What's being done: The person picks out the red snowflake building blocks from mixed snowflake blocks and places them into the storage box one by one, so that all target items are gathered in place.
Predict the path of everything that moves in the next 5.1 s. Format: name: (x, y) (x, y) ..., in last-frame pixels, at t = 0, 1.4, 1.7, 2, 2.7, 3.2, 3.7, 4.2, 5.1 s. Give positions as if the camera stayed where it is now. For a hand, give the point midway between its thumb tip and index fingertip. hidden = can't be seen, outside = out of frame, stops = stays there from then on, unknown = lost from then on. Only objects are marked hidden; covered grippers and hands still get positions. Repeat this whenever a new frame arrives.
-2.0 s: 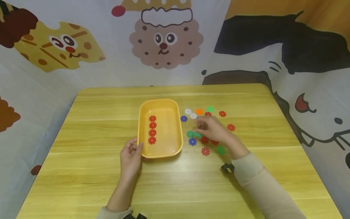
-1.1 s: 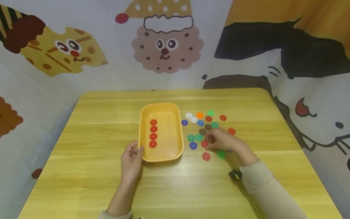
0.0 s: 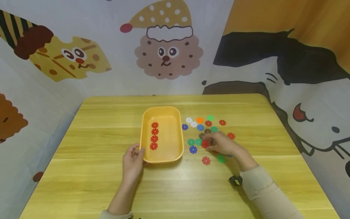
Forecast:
red snowflake block: (206, 144) (202, 147) (200, 148) (203, 147) (202, 140) (195, 133) (183, 133) (170, 136) (159, 144)
right hand: (205, 146) (204, 148) (200, 150) (204, 149) (201, 143) (193, 136) (181, 136) (170, 138) (157, 148)

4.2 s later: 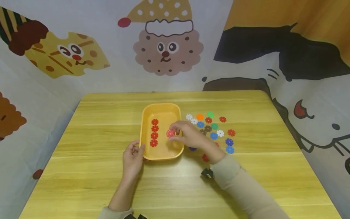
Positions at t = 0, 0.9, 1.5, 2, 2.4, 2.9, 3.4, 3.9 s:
red snowflake block: (171, 134) (159, 142) (153, 150) stops
right hand: (170, 136) (157, 146) (152, 153) (153, 146) (163, 136) (178, 132) (190, 134) (198, 141)

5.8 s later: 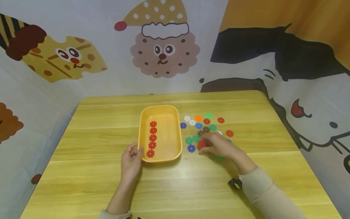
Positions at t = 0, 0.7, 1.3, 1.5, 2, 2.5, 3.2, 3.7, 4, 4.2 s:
red snowflake block: (202, 145) (191, 129) (180, 120) (177, 119) (167, 118) (163, 119) (162, 124) stops
right hand: (200, 150) (190, 132) (179, 121) (175, 120) (166, 119) (161, 121) (162, 116) (175, 113) (183, 116) (186, 118)

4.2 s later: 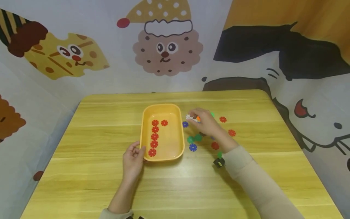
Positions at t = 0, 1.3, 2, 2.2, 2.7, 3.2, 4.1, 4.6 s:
red snowflake block: (215, 146) (215, 146) (215, 146) (215, 146) (215, 145) (215, 145) (208, 133) (202, 128)
right hand: (188, 117) (204, 133) (212, 141) (214, 145) (216, 148) (215, 149) (207, 136) (201, 130)

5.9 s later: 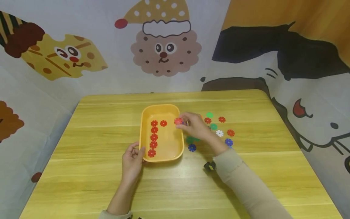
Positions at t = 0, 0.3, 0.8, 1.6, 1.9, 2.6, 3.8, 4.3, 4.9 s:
red snowflake block: (178, 121) (173, 121) (166, 123) (162, 130) stops
right hand: (178, 122) (172, 122) (165, 124) (162, 129) (163, 123) (177, 118) (198, 116) (206, 119) (208, 121)

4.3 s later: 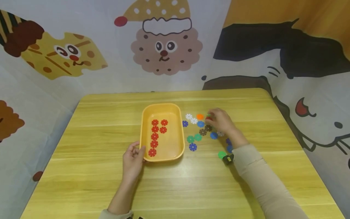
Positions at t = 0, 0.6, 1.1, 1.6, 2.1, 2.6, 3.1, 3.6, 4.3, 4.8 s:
red snowflake block: (208, 119) (208, 120) (209, 120) (204, 119) (200, 117) (191, 119) (183, 119) (172, 122) (163, 129) (164, 134)
right hand: (207, 118) (209, 120) (209, 122) (204, 120) (199, 119) (191, 120) (181, 122) (170, 124) (162, 131) (161, 135)

